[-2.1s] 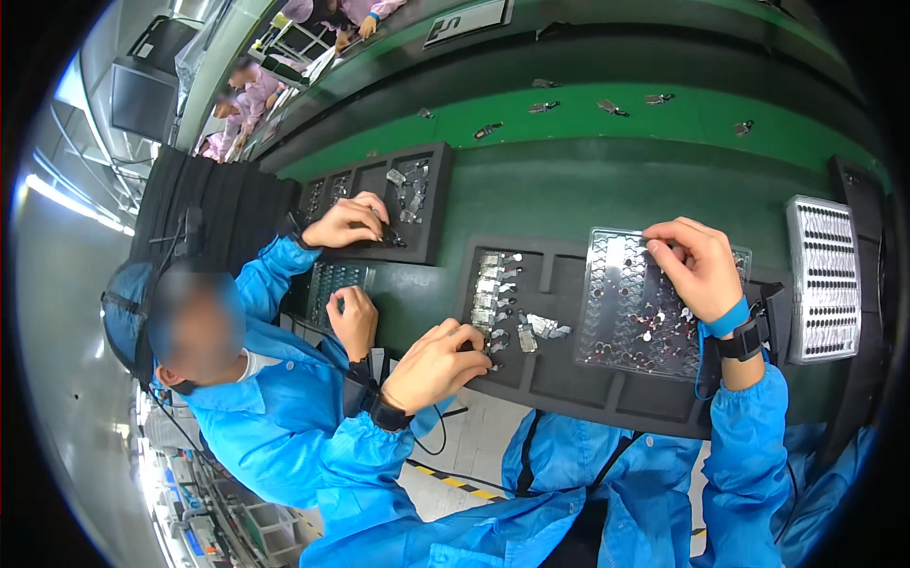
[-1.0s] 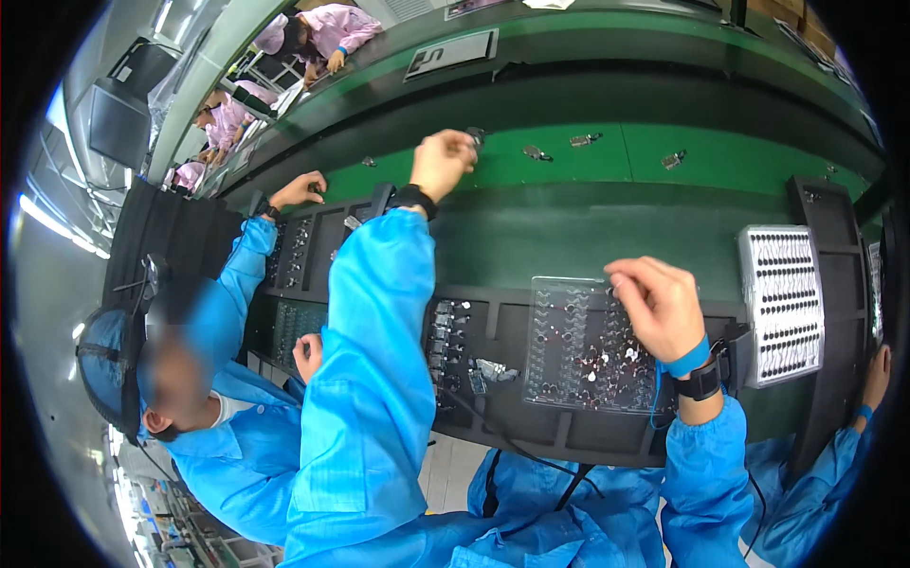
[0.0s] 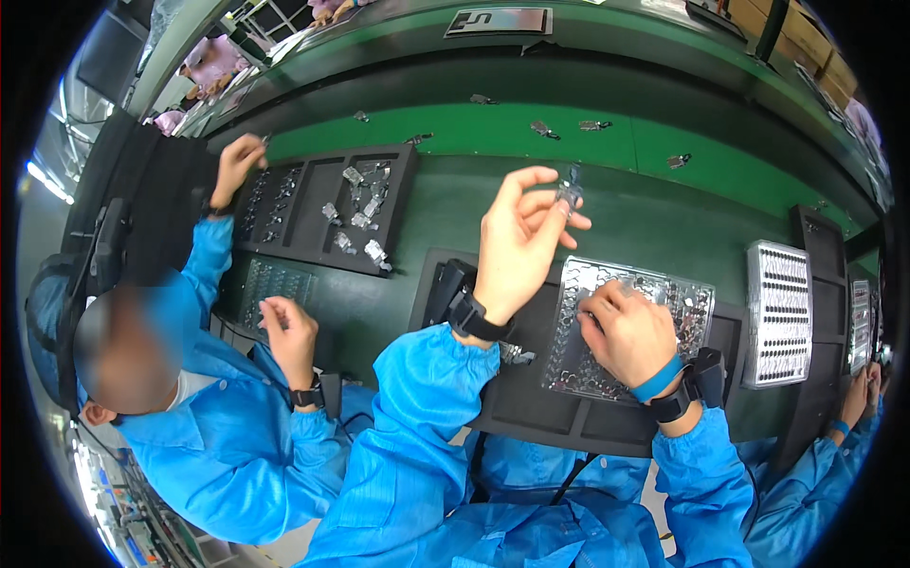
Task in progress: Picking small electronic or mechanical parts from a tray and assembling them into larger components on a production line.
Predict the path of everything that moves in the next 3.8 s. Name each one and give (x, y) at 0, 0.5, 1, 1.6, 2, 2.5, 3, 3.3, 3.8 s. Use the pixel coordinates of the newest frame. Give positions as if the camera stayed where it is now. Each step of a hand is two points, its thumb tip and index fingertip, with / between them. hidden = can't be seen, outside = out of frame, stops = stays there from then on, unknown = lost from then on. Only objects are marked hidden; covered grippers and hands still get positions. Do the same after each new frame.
small silver and black module: (570, 192) (599, 224) (630, 254) (633, 267) (633, 271) (629, 277) (628, 281) stops
tiny wired coin motor: hidden (607, 304) (641, 278) (630, 286) (652, 287) (641, 289) stops
left hand: (567, 204)/(553, 171) (588, 247)/(596, 233) (607, 282)/(615, 257) (614, 292)/(618, 287) (614, 289)/(620, 271) (616, 296)/(626, 271) stops
right hand: (586, 319)/(590, 310) (617, 307)/(618, 302) (646, 282)/(648, 274) (630, 295)/(634, 283) (651, 295)/(654, 287) (644, 297)/(648, 287) (644, 298)/(647, 291) (643, 298)/(646, 293) (640, 300)/(641, 299)

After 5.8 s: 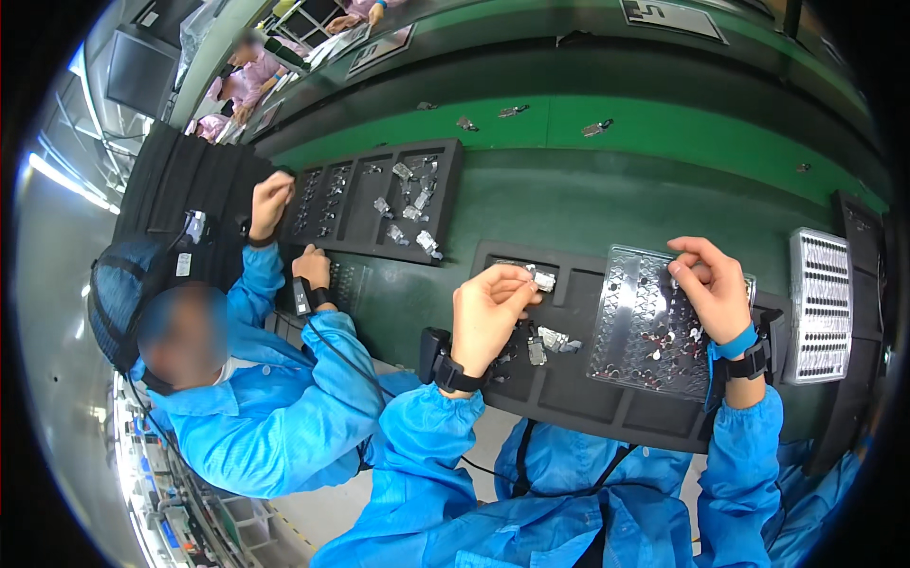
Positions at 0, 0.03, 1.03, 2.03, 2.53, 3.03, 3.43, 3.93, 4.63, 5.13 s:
small silver and black module: (596, 128) (596, 128) (596, 128) (560, 127) (607, 114) (620, 214) (634, 214) (662, 233) (667, 245) (686, 247)
left hand: (532, 284)/(530, 276) (534, 284)/(530, 276) (541, 285)/(533, 275) (552, 137)/(548, 131) (600, 132)/(594, 119) (623, 227)/(620, 206) (629, 241)/(631, 227) (640, 266)/(650, 257) (652, 278)/(653, 269) (654, 288)/(660, 279)
right hand: (675, 267)/(675, 246) (675, 267)/(674, 246) (669, 274)/(667, 257) (675, 267)/(674, 270) (676, 271)/(675, 262) (621, 296)/(625, 280) (675, 272)/(682, 270) (675, 282)/(683, 274) (665, 288)/(671, 271) (680, 292)/(684, 282)

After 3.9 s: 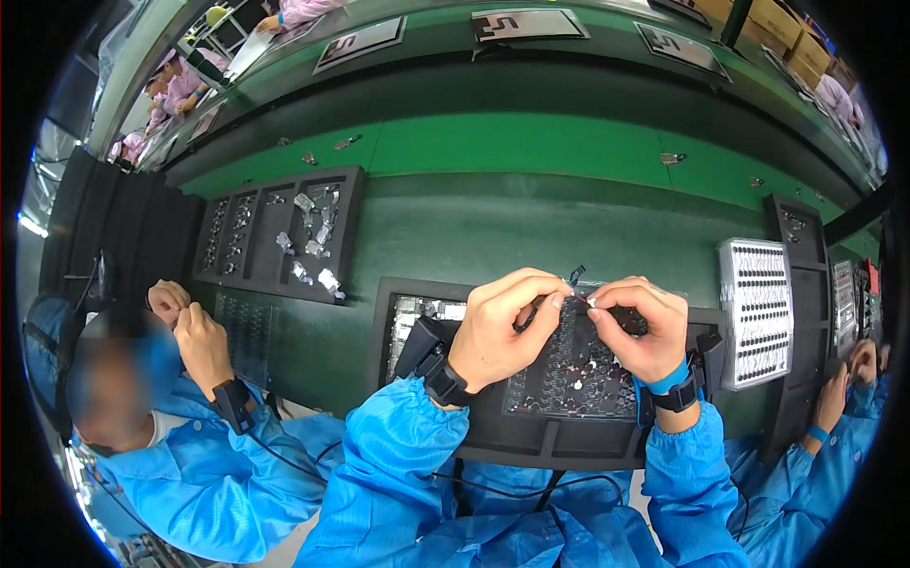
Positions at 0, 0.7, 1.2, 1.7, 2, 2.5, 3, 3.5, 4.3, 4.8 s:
small silver and black module: (573, 281) (580, 292) (602, 294) (586, 301) (580, 298) (580, 298) (588, 295) stops
tiny wired coin motor: (591, 301) (584, 309) (595, 315) (634, 309) (623, 316) (617, 309) (616, 307) (615, 314) (610, 309) (611, 307)
left hand: (553, 299)/(563, 288) (567, 309)/(567, 300) (570, 319)/(576, 309) (567, 317)/(573, 296) stops
right hand: (593, 311)/(601, 303) (582, 318)/(588, 301) (599, 320)/(602, 311) (619, 311)/(623, 307) (610, 321)/(612, 318) (599, 315)/(603, 318) (599, 309)/(598, 314) (597, 317)/(594, 322) (594, 311)/(594, 317) (596, 310)/(596, 313)

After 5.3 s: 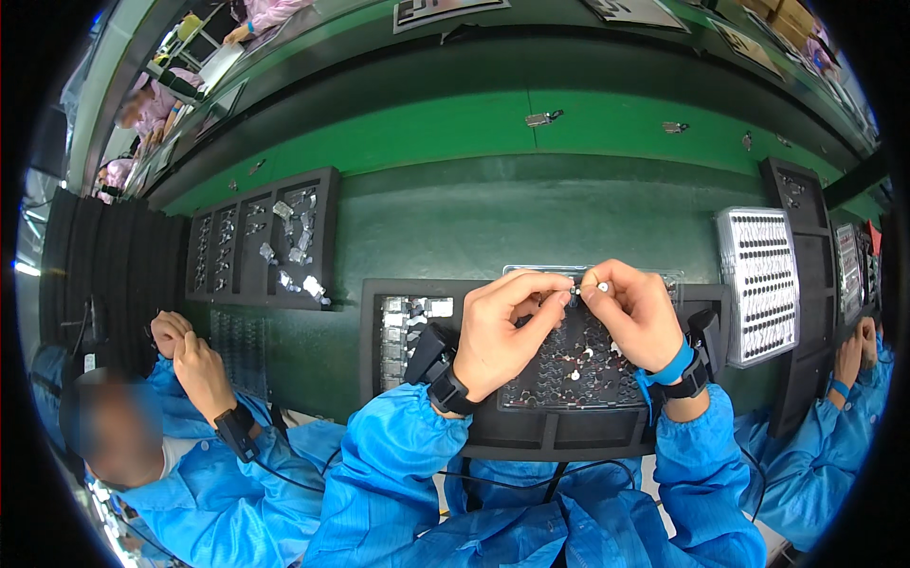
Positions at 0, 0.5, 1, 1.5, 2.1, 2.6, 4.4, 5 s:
small silver and black module: (572, 290) (577, 293) (574, 283) (407, 297) (418, 323) (434, 326) (439, 321) hidden
small silver and black module: (542, 118) (542, 118) (542, 118) (542, 118) (542, 118) (542, 118) (467, 109) (533, 255)
tiny wired coin motor: (603, 287) (606, 288) (603, 279) (410, 273) hidden hidden hidden hidden
left hand: (559, 299)/(566, 281) (564, 304)/(572, 287) (558, 291)/(566, 275) (404, 307)/(404, 287) (425, 328)/(417, 317) (417, 327)/(411, 325) (465, 119)/(457, 105) (531, 261)/(517, 233)
right hand: (588, 294)/(588, 294) (591, 295)/(594, 293) (587, 284)/(587, 278) (588, 280)/(585, 254) (583, 282)/(580, 258) (583, 285)/(580, 259) (537, 292)/(541, 280) (584, 273)/(583, 266)

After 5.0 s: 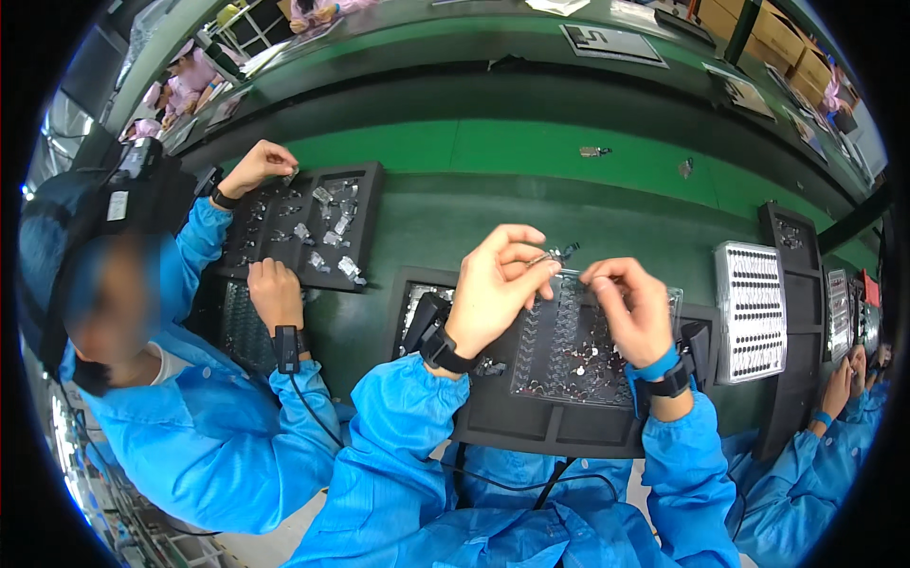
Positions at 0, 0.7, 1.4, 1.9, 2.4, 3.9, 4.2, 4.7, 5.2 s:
small silver and black module: (556, 256) (591, 281) (586, 280) (582, 287) (582, 297) (579, 295) (579, 305) (581, 301) (530, 274)
tiny wired coin motor: (586, 278) (597, 300) (588, 302) (619, 305) (610, 304) (609, 303) (605, 310) (596, 307) hidden
left hand: (552, 264)/(542, 240) (583, 304)/(584, 290) (575, 302)/(579, 291) (571, 302)/(575, 279) (572, 312)/(575, 294) (572, 311)/(574, 295) (567, 321)/(570, 305) (572, 317)/(575, 299) (517, 279)/(513, 248)
right hand: (596, 279)/(595, 274) (599, 298)/(596, 289) (589, 304)/(587, 296) (603, 311)/(607, 306) (597, 311)/(599, 305) (599, 310)/(599, 304) (598, 317)/(598, 309) (598, 311)/(597, 306) (593, 280)/(590, 262)

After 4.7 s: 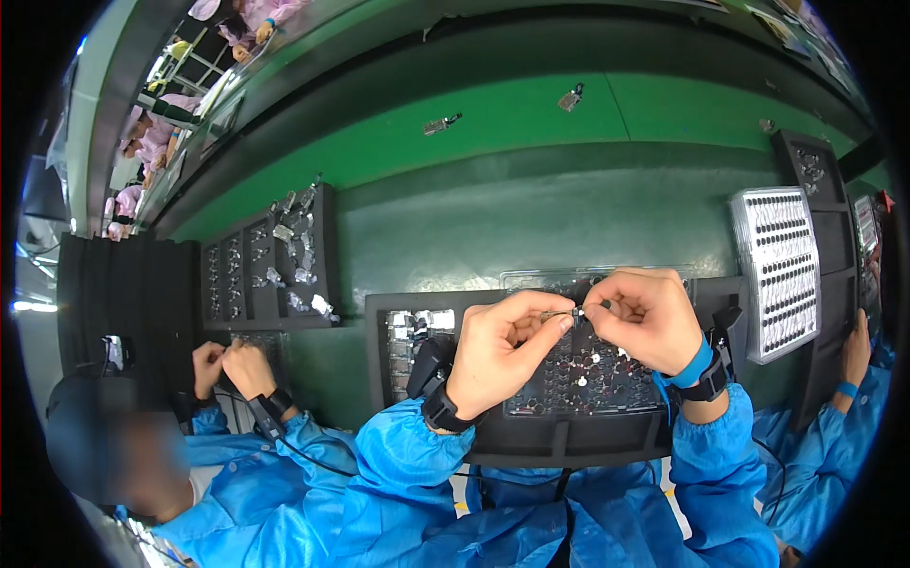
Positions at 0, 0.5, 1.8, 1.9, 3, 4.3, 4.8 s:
small silver and black module: (567, 312) (488, 303) (442, 357) (442, 357) (442, 357) hidden hidden
small silver and black module: (441, 124) (441, 124) (441, 124) (441, 124) (430, 155) (563, 309) (563, 304)
tiny wired coin motor: hidden hidden hidden hidden (575, 356) (580, 323) (578, 315)
left hand: (564, 323)/(566, 300) (485, 303)/(472, 268) (435, 360)/(432, 354) (429, 343)/(426, 336) (419, 156)/(417, 138) (568, 329)/(570, 318) (566, 322)/(565, 310)
right hand: (593, 314)/(593, 306) (582, 277)/(578, 253) (576, 296)/(575, 280) (577, 296)/(576, 280) (591, 366)/(582, 353) (584, 327)/(589, 313) (588, 322)/(588, 311)

